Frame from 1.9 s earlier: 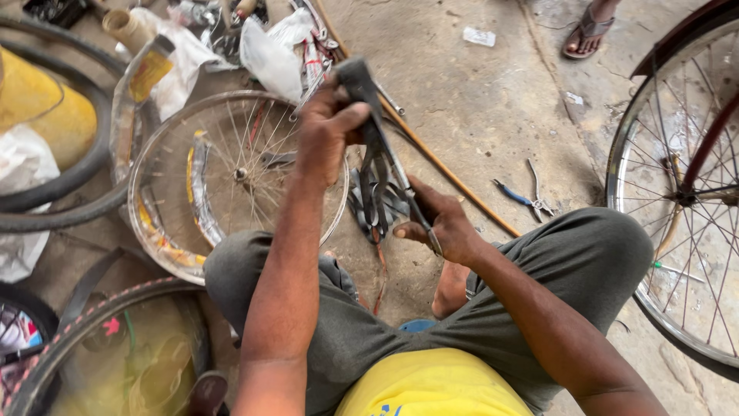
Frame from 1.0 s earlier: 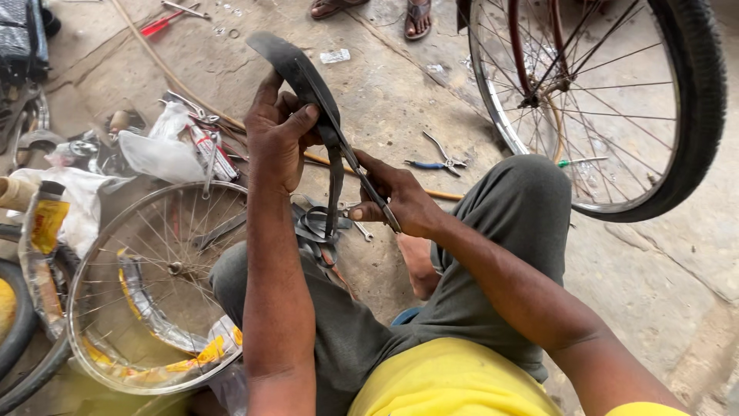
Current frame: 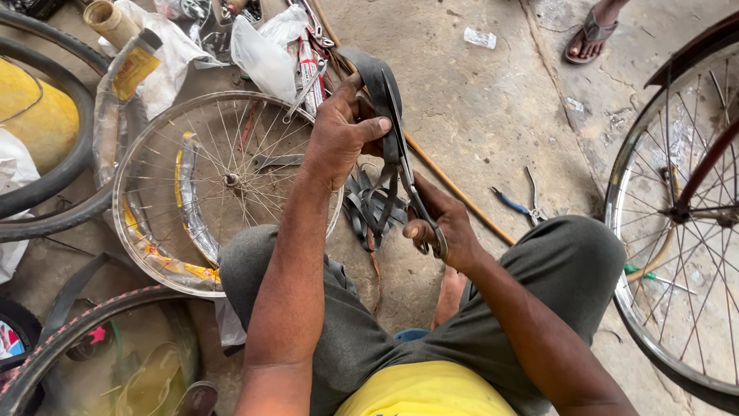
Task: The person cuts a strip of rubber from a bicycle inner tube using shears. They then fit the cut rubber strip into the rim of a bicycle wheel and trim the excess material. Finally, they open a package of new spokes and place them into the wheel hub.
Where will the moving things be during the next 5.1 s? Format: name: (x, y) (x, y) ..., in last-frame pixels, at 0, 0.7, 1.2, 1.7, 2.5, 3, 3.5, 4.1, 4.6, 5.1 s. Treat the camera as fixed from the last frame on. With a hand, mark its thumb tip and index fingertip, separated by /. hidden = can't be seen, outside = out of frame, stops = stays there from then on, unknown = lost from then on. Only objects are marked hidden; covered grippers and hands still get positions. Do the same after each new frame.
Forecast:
black rubber strip: (376, 87) (382, 98) (362, 97) (377, 110) (365, 123) (364, 131) (362, 131) (360, 122) (353, 152) (360, 152)
large metal shears: (406, 171) (404, 177) (392, 183) (403, 175) (395, 180) (395, 181) (387, 184) (453, 191) (431, 207) (431, 206)
left hand: (390, 124)/(374, 76) (389, 125)/(370, 73) (358, 100)/(349, 67) (378, 120)/(366, 78) (363, 105)/(360, 106) (365, 116)/(362, 118) (356, 114)/(355, 118) (369, 121)/(370, 115) (350, 128)/(359, 135) (348, 123)/(360, 129)
right hand: (403, 226)/(410, 170) (403, 228)/(411, 171) (389, 244)/(398, 178) (398, 230)/(408, 172) (397, 238)/(402, 177) (396, 236)/(399, 176) (381, 238)/(389, 176) (441, 170)/(457, 174) (413, 208)/(418, 203) (377, 137)/(361, 143)

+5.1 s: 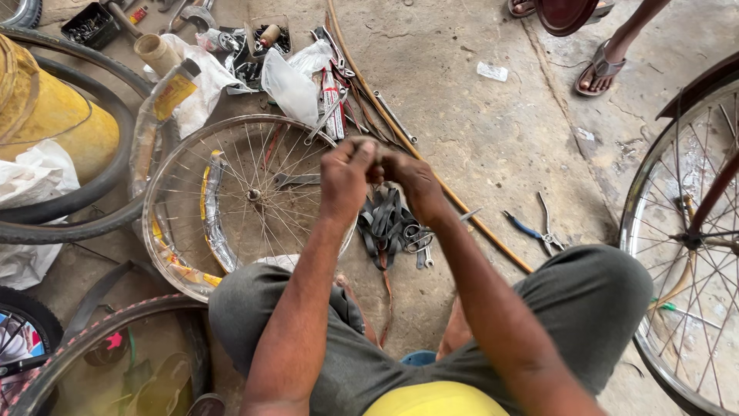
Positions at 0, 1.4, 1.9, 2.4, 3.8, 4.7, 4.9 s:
black rubber strip: (376, 171) (489, 98) (487, 101) (479, 176) (449, 131) (403, 127) (403, 123)
bare spoked bicycle wheel: (254, 195) (250, 184) (311, 172) (408, 153) (412, 174) (402, 174) (404, 174)
left hand: (366, 143)/(377, 149) (308, 237)/(307, 235) unknown
right hand: (393, 157)/(377, 162) (498, 92)/(488, 84) (486, 92)/(477, 89) (473, 177)/(465, 161) (445, 119)/(450, 99) (407, 123)/(406, 98) (405, 120)/(406, 101)

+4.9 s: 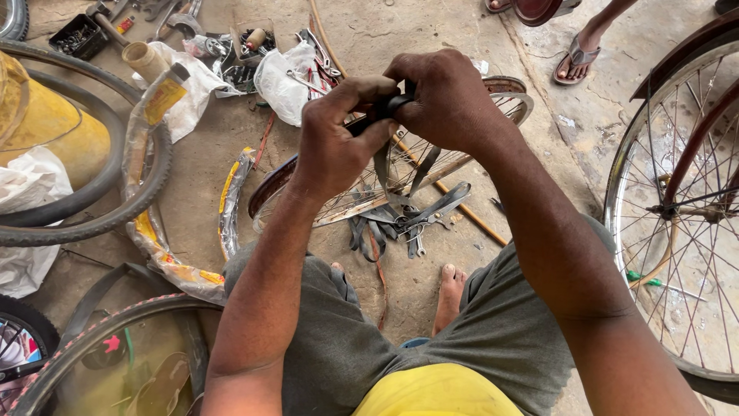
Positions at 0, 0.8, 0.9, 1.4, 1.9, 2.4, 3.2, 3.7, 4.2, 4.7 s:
black rubber strip: (388, 109) (393, 124) (404, 123) (613, 121) (366, 101) (331, 105) (396, 84) (410, 91) (389, 64) (365, 50)
bare spoked bicycle wheel: (390, 156) (403, 169) (399, 167) (375, 154) (381, 154) (375, 154) (408, 155) (411, 158) (383, 148) (369, 144)
left hand: (399, 114)/(395, 92) (378, 133)/(373, 101) (371, 123)/(362, 110) (343, 101)/(333, 92) (376, 116)/(366, 86) (330, 81)/(324, 94) (339, 70)/(320, 84) (344, 79)/(324, 80) (252, 76)/(246, 106) (207, 84)/(217, 112)
right hand: (390, 108)/(390, 88) (410, 117)/(417, 111) (418, 109)/(425, 105) (575, 146)/(576, 117) (377, 85)/(376, 85) (328, 82)/(338, 84) (460, 82)/(464, 75) (476, 94)/(487, 95) (521, 74)/(525, 110) (503, 115)/(493, 123)

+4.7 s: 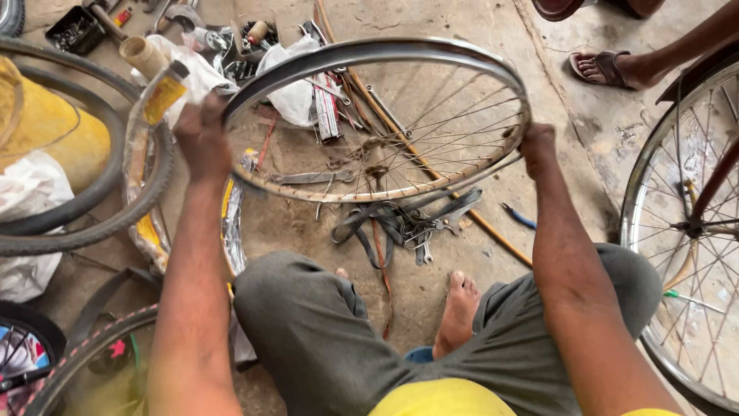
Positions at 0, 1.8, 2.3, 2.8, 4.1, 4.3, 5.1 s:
black rubber strip: (372, 50) (391, 279) (400, 237) (397, 221) (405, 210) (397, 211) (398, 202)
bare spoked bicycle wheel: (375, 148) hidden hidden (398, 152) (406, 159) (400, 160) (400, 165)
right hand: (516, 116)/(505, 124) (396, 256)/(384, 260) (395, 242)/(377, 246) (415, 165)/(400, 175) (411, 196)/(424, 185) (408, 209)/(406, 167) (400, 180)/(405, 182)

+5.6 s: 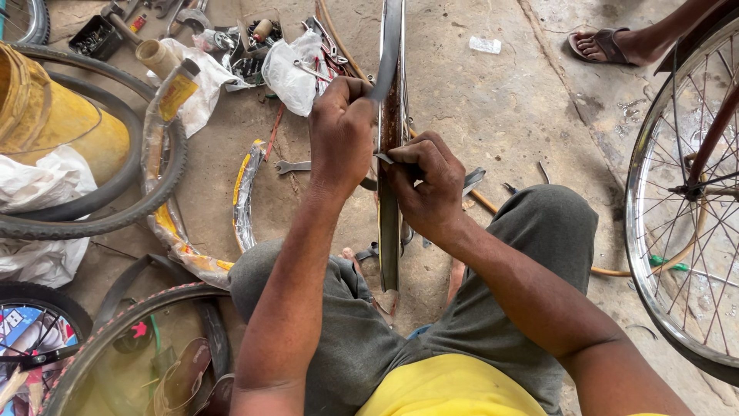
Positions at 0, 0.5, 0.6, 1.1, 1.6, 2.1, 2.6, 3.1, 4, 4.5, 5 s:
black rubber strip: (389, 179) (418, 163) (436, 153) (398, 162) (382, 188) (405, 165) (422, 159) (431, 154) (388, 53) (276, 104) (319, 153)
bare spoked bicycle wheel: (391, 136) (413, 138) (417, 146) (387, 158) (372, 159) (398, 157) (405, 156) (411, 154) (427, 158) (437, 83) (441, 91)
left hand: (368, 99)/(375, 103) (411, 116)/(410, 130) (424, 135)/(424, 147) (371, 113)/(382, 117) (350, 122)/(360, 118) (390, 123)/(393, 136) (397, 115)/(403, 129) (411, 120)/(417, 134) (381, 74)/(388, 80) (221, 70)/(241, 77) (268, 86)/(277, 84)
right hand: (391, 158)/(395, 158) (437, 110)/(436, 119) (458, 77)/(456, 87) (395, 139)/(399, 142) (376, 178)/(382, 172) (405, 136)/(404, 143) (424, 128)/(422, 132) (433, 107)/(431, 113) (454, 166)/(472, 93) (547, 69)/(562, 51) (462, 167)/(460, 172)

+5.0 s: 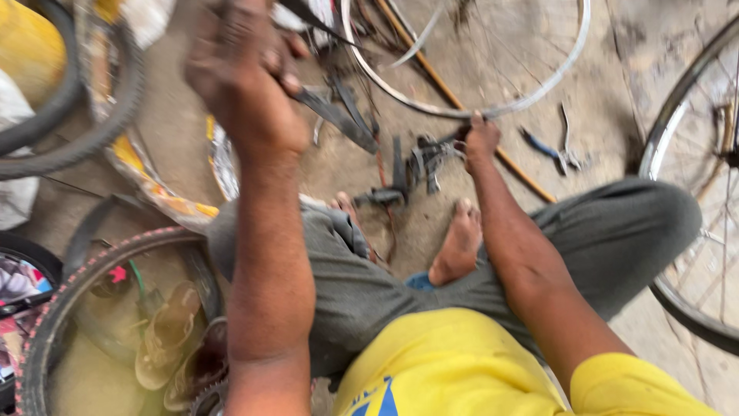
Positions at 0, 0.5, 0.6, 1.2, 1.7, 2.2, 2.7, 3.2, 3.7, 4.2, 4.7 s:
black rubber strip: (318, 102) (177, 50) (226, 37) (336, 39) (344, 38) (334, 47) (346, 65) (346, 53) (382, 88) (419, 96) (415, 99)
large metal shears: (453, 144) (453, 142) (454, 140) (457, 137) (456, 145) (419, 167) (419, 152) (479, 106) (555, 48) outside outside
left hand: (247, 4)/(259, 0) (59, 38)/(102, 64) (157, 31)/(180, 40) (331, 45)/(344, 56) (351, 55)/(359, 56) (315, 47)/(323, 48) (350, 81)/(357, 85) (346, 65)/(345, 43) (387, 71)/(387, 55) (418, 88)/(422, 94) (405, 78)/(415, 75)
right hand: (471, 107)/(468, 113) (422, 155)/(429, 149) (428, 151)/(438, 146) (432, 152)/(446, 150) (416, 155)/(431, 141) (428, 232)/(400, 180) (425, 230)/(400, 170) (433, 168)/(423, 144) (431, 130)/(440, 85) (441, 78)/(436, 45) (438, 89)/(443, 33)

